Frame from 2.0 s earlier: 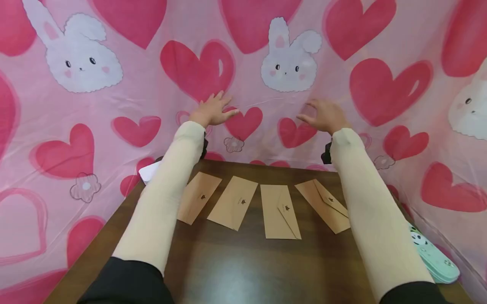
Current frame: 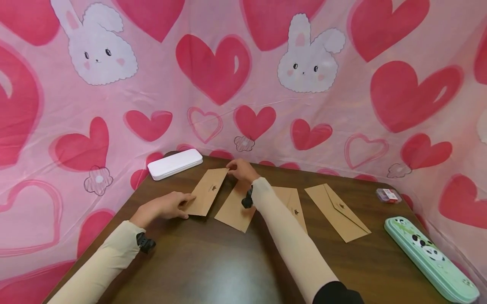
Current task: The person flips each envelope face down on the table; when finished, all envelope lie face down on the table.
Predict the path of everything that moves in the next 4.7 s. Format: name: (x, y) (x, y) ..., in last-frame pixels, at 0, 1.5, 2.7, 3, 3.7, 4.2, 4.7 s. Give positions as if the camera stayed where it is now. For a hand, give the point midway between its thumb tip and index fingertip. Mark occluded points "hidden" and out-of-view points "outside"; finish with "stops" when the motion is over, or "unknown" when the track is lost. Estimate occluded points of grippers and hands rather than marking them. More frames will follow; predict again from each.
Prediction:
brown paper envelope: (206, 192) (205, 190) (206, 186) (207, 186) (204, 181) (204, 179) (201, 194)
left hand: (191, 209) (203, 199) (203, 202) (201, 202) (185, 194) (184, 194) (184, 206)
right hand: (226, 171) (210, 157) (214, 172) (214, 173) (225, 161) (225, 155) (220, 173)

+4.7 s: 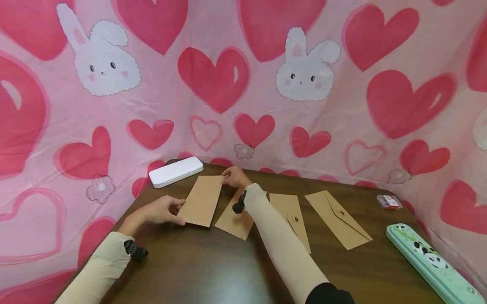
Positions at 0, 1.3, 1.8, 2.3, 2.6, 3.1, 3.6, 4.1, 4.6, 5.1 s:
brown paper envelope: (237, 215) (251, 208) (254, 200) (251, 198) (250, 198) (249, 198) (248, 196) (248, 197) (252, 192) (246, 201)
left hand: (184, 212) (236, 232) (248, 222) (247, 214) (254, 218) (251, 220) (252, 220) (244, 213) (237, 212) (232, 218)
right hand: (220, 179) (266, 189) (256, 174) (247, 172) (247, 172) (253, 176) (248, 187) (257, 179) (268, 164) (258, 179)

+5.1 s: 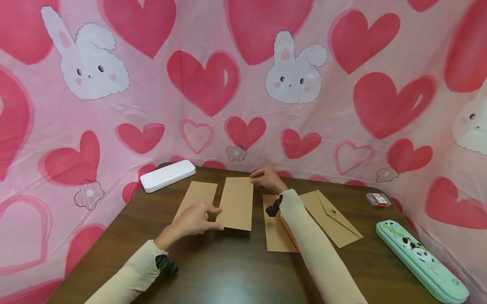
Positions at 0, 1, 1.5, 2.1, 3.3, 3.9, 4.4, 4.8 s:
brown paper envelope: (280, 225) (280, 225) (283, 223) (283, 219) (273, 211) stops
left hand: (222, 221) (249, 230) (278, 249) (276, 244) (284, 230) (284, 231) (284, 232) (276, 224)
right hand: (250, 181) (282, 187) (289, 199) (290, 191) (270, 177) (276, 178) (270, 194) (277, 188)

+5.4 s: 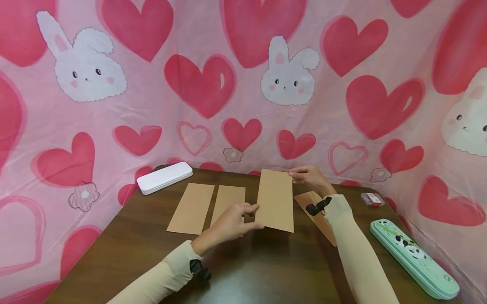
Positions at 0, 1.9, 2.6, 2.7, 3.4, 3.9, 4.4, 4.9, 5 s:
brown paper envelope: (275, 200) (265, 210) stops
brown paper envelope: (321, 216) (322, 215) (317, 216) (317, 217) (313, 213) (311, 208) (311, 205) (309, 201) (308, 201)
left hand: (263, 217) (319, 253) (300, 234) (300, 235) (304, 239) (307, 241) (319, 225) (325, 226) (325, 226)
right hand: (290, 174) (319, 195) (327, 199) (329, 200) (317, 187) (312, 181) (309, 177) stops

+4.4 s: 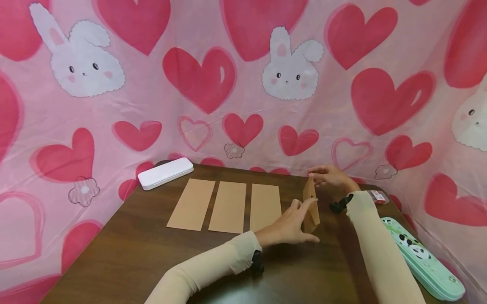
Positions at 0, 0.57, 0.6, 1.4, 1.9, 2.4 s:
left hand: (320, 224) (326, 225) (326, 225) (320, 223) (301, 216) unknown
right hand: (311, 174) (313, 172) (313, 172) (307, 189) (322, 176) unknown

